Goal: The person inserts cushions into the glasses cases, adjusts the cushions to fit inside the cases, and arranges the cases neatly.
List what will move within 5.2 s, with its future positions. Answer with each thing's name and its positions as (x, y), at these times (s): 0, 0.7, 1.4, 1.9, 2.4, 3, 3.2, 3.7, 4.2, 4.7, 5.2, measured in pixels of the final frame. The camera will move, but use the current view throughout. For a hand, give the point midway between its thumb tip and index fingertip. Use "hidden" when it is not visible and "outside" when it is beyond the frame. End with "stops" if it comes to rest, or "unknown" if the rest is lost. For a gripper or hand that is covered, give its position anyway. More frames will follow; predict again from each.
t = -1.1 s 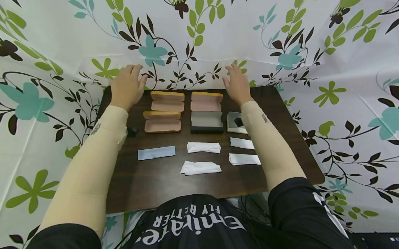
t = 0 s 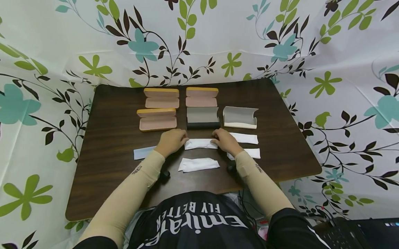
white cloth: (201, 144) (201, 143) (204, 129) (205, 123) stops
left hand: (184, 139) (186, 143) (190, 130) (191, 122) (191, 118) (190, 117) (190, 116) (190, 118) (190, 113) (190, 111) (189, 116)
right hand: (210, 139) (213, 142) (215, 128) (217, 120) (215, 117) (213, 117) (213, 117) (212, 116) (217, 111) (217, 110) (218, 113)

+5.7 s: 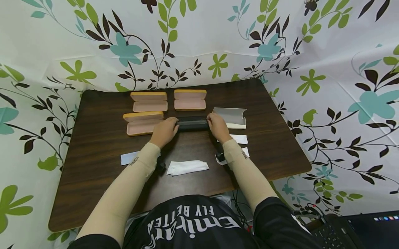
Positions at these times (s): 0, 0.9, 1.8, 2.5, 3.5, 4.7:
white cloth: (187, 167) (187, 167) (187, 167) (185, 167) (155, 143) (142, 132)
left hand: (175, 124) (174, 130) (168, 164) (168, 172) (139, 147) (125, 133)
right hand: (206, 120) (205, 125) (196, 162) (196, 168) (165, 143) (153, 129)

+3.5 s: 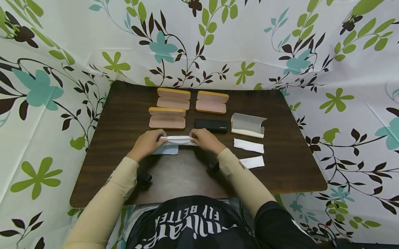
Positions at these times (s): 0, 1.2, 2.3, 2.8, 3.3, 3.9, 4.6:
white cloth: (178, 140) (166, 127) stops
left hand: (163, 141) (150, 126) (151, 122) (151, 121) (150, 119) (142, 111) (148, 110)
right hand: (188, 140) (176, 126) (176, 121) (176, 120) (177, 120) (183, 116) (178, 111)

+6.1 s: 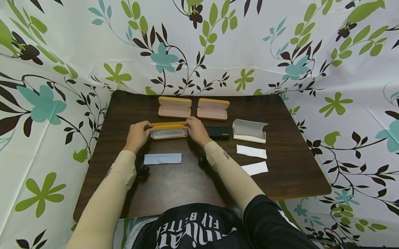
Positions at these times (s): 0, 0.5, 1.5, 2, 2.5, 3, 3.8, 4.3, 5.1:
light blue cloth: (163, 158) (163, 158) (163, 158) (163, 159) (163, 159) (163, 159) (166, 147) (168, 137) (169, 127)
left hand: (150, 128) (150, 133) (143, 149) (146, 160) (145, 161) (144, 160) (148, 148) (151, 136) (153, 126)
right hand: (181, 126) (181, 133) (179, 145) (173, 157) (172, 159) (174, 159) (175, 146) (178, 136) (180, 126)

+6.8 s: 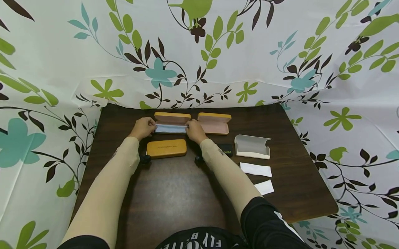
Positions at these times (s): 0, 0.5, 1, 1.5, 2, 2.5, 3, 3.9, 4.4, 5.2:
left hand: (152, 126) (153, 125) (153, 125) (147, 119) (153, 115) (154, 115) (154, 118) (155, 122) (155, 124) (155, 128)
right hand: (183, 127) (183, 126) (183, 127) (184, 127) (187, 118) (183, 114) (183, 117) (184, 122) (184, 124) (184, 127)

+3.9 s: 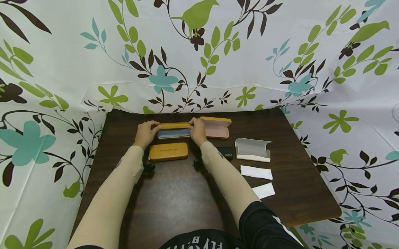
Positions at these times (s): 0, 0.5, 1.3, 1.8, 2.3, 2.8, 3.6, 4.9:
left hand: (157, 125) (157, 127) (157, 131) (155, 134) (156, 130) (164, 135) (185, 149) (237, 165)
right hand: (185, 125) (185, 127) (185, 130) (186, 132) (186, 132) (192, 135) (212, 144) (260, 164)

